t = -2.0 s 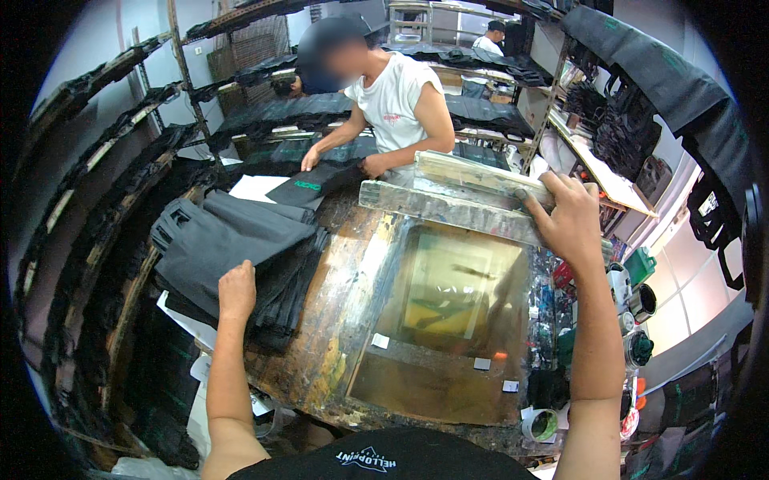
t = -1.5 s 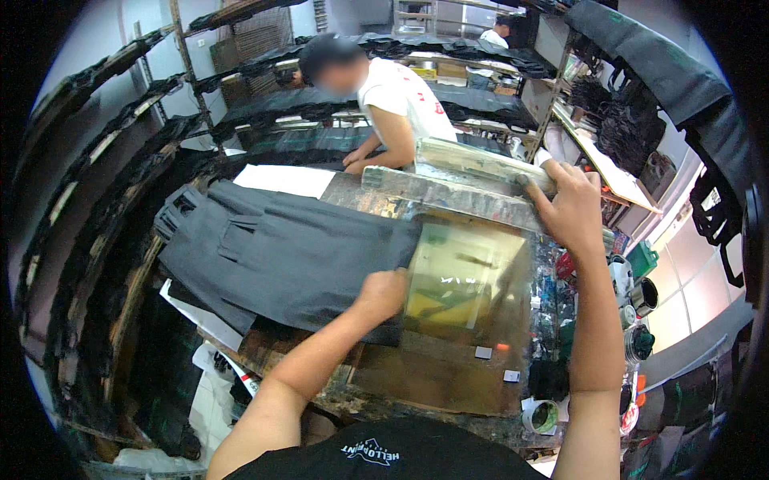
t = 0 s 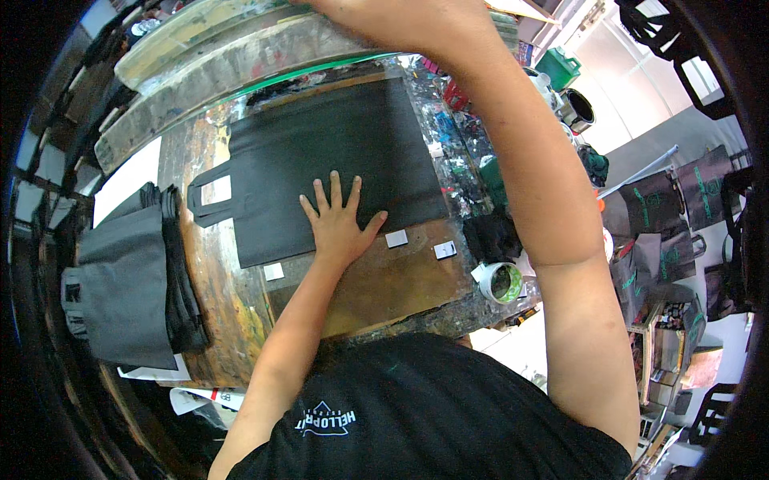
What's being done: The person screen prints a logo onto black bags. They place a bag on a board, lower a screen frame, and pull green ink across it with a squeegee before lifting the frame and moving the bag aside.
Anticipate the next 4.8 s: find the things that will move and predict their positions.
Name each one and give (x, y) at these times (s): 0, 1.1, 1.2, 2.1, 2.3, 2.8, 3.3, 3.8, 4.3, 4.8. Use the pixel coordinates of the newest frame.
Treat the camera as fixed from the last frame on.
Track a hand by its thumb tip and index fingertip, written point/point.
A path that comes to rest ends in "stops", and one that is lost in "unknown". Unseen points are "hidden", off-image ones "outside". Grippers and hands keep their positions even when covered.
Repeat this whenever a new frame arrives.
wooden screen printing frame: (270, 66) (311, 155) (316, 156) (334, 186) (333, 173) (335, 172) (328, 165) stops
wooden squeegee: (216, 30) (314, 195) (319, 196) (316, 157) (310, 117) (299, 83) (298, 92) (304, 88) (313, 114) (329, 190)
black tote bag: (330, 168) (210, 197) stops
left hand: (383, 213)/(356, 177) (277, 270)/(238, 249) (283, 274)/(242, 253) (298, 292)/(246, 268) (303, 296)/(246, 270) (296, 295)/(249, 278) (273, 206)/(228, 165) (298, 98)/(267, 97) (304, 127)/(271, 125) (316, 208)/(279, 208)
right hand: outside (389, 194)/(375, 155) (394, 196)/(376, 160) (378, 162)/(365, 131) (362, 120)/(349, 89) (341, 82)/(330, 54) (345, 80)/(328, 68) (340, 90)/(342, 76) (352, 114)/(351, 102) (376, 187)/(371, 174)

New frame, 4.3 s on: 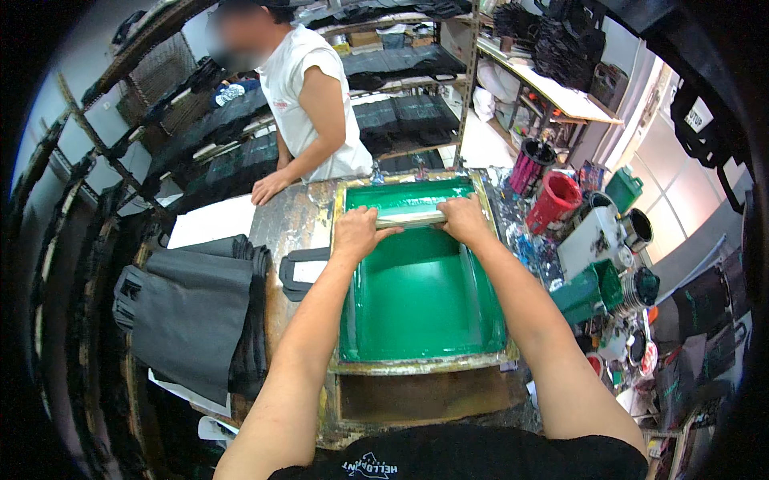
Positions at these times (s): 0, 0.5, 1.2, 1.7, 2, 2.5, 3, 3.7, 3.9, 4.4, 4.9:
wooden screen printing frame: (421, 276) (421, 276) (421, 276) (419, 278) (408, 273) (402, 192) (399, 184) (388, 180) (390, 171) (380, 182) (373, 187)
wooden squeegee: (408, 220) (416, 296) (411, 354) (405, 351) (401, 247) (390, 158) (379, 146) (380, 131) (383, 122) (382, 138) (372, 147)
black tote bag: (303, 274) (303, 274) (303, 274) (303, 274) (303, 274) (415, 271) (355, 273) (240, 277) (201, 229) (201, 229) hidden
black tote bag: (190, 318) (190, 318) (190, 318) (190, 318) (190, 318) (190, 318) (190, 318) (190, 318) (187, 334) (179, 308) (348, 279)
left hand: (400, 232)/(370, 222) (402, 310)/(368, 302) (373, 376)/(337, 339) (339, 368)/(311, 348) (291, 296)/(256, 268) (344, 337)/(319, 311) (239, 266)/(241, 250) (195, 325)/(181, 322) (241, 353)/(208, 345) (204, 320)/(202, 317) (419, 251)/(419, 261)
right hand: (442, 225)/(442, 214) (456, 299)/(454, 287) (462, 359)/(453, 341) (461, 355)/(454, 335) (447, 253)/(466, 210) (428, 147)/(469, 145) (428, 136)/(474, 132) (450, 137)/(476, 104) (458, 127)/(479, 90) (453, 140)/(475, 109) (450, 146)/(469, 105)

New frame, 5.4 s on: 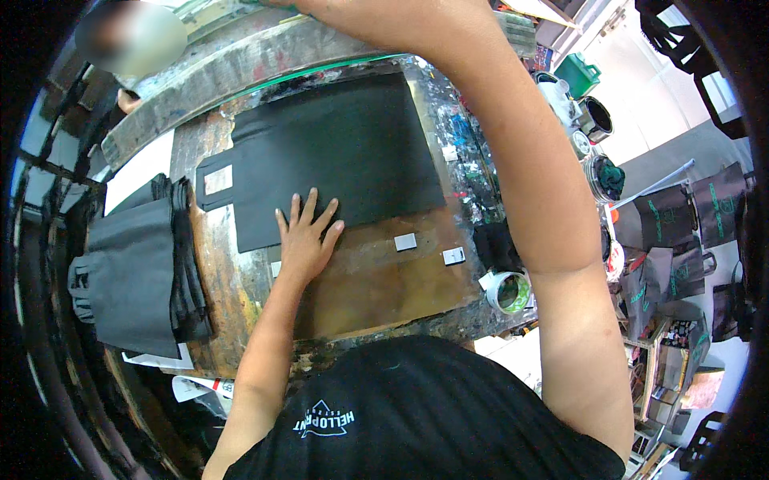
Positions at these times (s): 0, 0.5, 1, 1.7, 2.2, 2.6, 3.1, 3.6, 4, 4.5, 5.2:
wooden screen printing frame: (282, 60) (277, 64) (297, 170) (340, 166) (348, 175) (343, 177) (340, 169) stops
wooden squeegee: (222, 22) (213, 33) (272, 118) (334, 233) (312, 133) (312, 83) (308, 78) (313, 82) (320, 105) (332, 180) (347, 250)
black tote bag: (330, 158) (343, 172) (220, 180) stops
left hand: (341, 226)/(332, 201) (378, 266)/(354, 219) (214, 216)/(184, 184) (301, 288)/(252, 260) (298, 297)/(253, 270) (300, 297)/(257, 274) (272, 176)/(228, 135) (309, 92)/(278, 89) (312, 115)/(278, 114) (329, 193)/(289, 188) (316, 280)/(274, 253)
right hand: outside outside (346, 108)/(364, 58) (400, 237)/(383, 202) (369, 132)/(355, 106) (348, 86)/(337, 58) (348, 70)/(338, 57) (348, 78)/(341, 68) (353, 99)/(348, 91) (376, 171)/(369, 163) (399, 260)/(389, 235)

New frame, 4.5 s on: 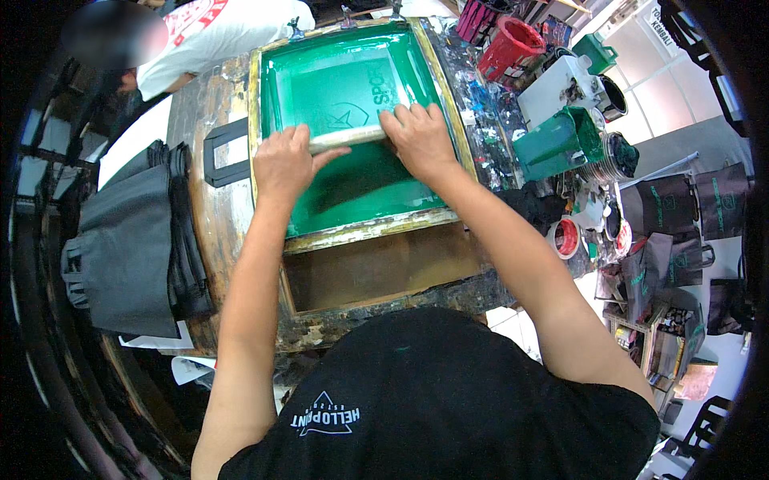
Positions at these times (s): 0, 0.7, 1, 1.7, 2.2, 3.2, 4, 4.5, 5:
wooden screen printing frame: (351, 126) (351, 126) (358, 132) (303, 39) (316, 20) (304, 23) (312, 12) (298, 14) (296, 14)
wooden squeegee: (348, 138) (362, 212) (358, 217) outside outside outside outside outside outside
black tote bag: (226, 152) (226, 152) (226, 152) (226, 152) (354, 123) (132, 156) (132, 156) (132, 156) hidden
left hand: (344, 152)/(301, 146) (329, 244)/(284, 214) (292, 259)/(256, 238) (263, 214)/(226, 197) (242, 187)/(232, 166) (255, 331)/(252, 340) outside outside outside
right hand: (395, 131)/(388, 122) (417, 224)/(409, 198) (412, 235)/(408, 200) outside outside outside outside outside outside

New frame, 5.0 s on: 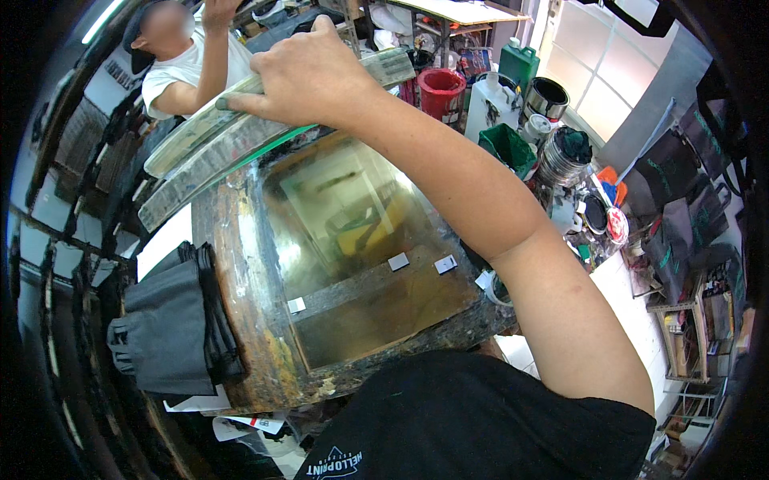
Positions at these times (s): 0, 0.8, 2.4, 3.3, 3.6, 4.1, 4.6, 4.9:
wooden screen printing frame: (255, 138) (252, 135) (272, 141) (290, 122) (273, 140) (263, 131) stops
wooden squeegee: (210, 124) (208, 125) (221, 127) (226, 109) (217, 126) (214, 118) (200, 131) (199, 130)
black tote bag: (166, 330) (166, 330) (166, 330) (160, 334) (158, 332) (175, 306) (288, 258) (324, 207)
left hand: (271, 97)/(264, 95) (292, 138)/(289, 132) (318, 326)/(318, 311) (215, 332)/(205, 338) (208, 338)/(202, 340) (219, 284)/(213, 289) (356, 266)/(334, 246) (375, 243)/(363, 218)
right hand: (236, 109)/(274, 77) (234, 109)/(277, 79) (249, 106)/(292, 80) (255, 86)/(299, 63) (250, 101)/(293, 74) (241, 93)/(281, 67) (227, 91)/(289, 78) (226, 90)/(289, 74)

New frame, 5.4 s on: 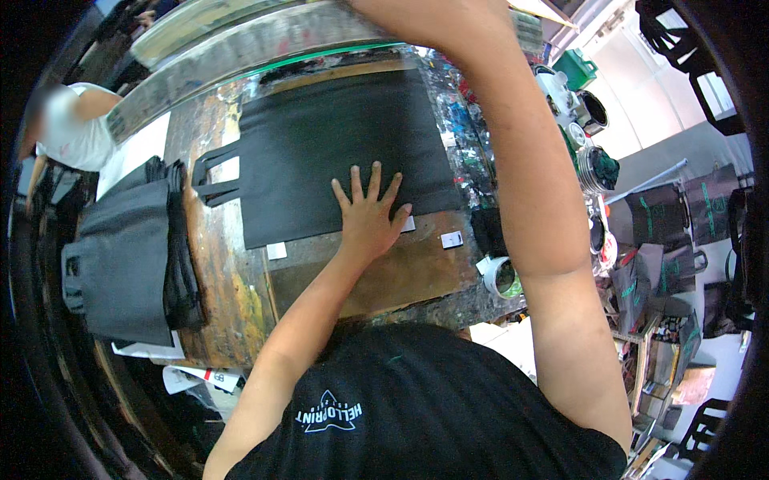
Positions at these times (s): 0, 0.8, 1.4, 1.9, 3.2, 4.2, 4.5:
wooden screen printing frame: (288, 42) (327, 146) (338, 139) (344, 159) (333, 150) (333, 150) (334, 159)
wooden squeegee: (210, 18) (330, 172) (328, 161) (313, 73) (320, 85) (343, 224) (342, 239)
black tote bag: (342, 156) (214, 175) stops
left hand: (407, 208)/(396, 175) (296, 260)/(245, 235) (300, 276)/(252, 248) (303, 284)/(251, 257) (308, 93)/(276, 91) (333, 253)/(291, 220) (289, 275)/(248, 254)
right hand: outside (402, 179)/(393, 146) (390, 170)/(380, 133) (356, 77)/(348, 50) (365, 80)/(356, 68) (396, 222)/(387, 201) (395, 249)/(381, 224)

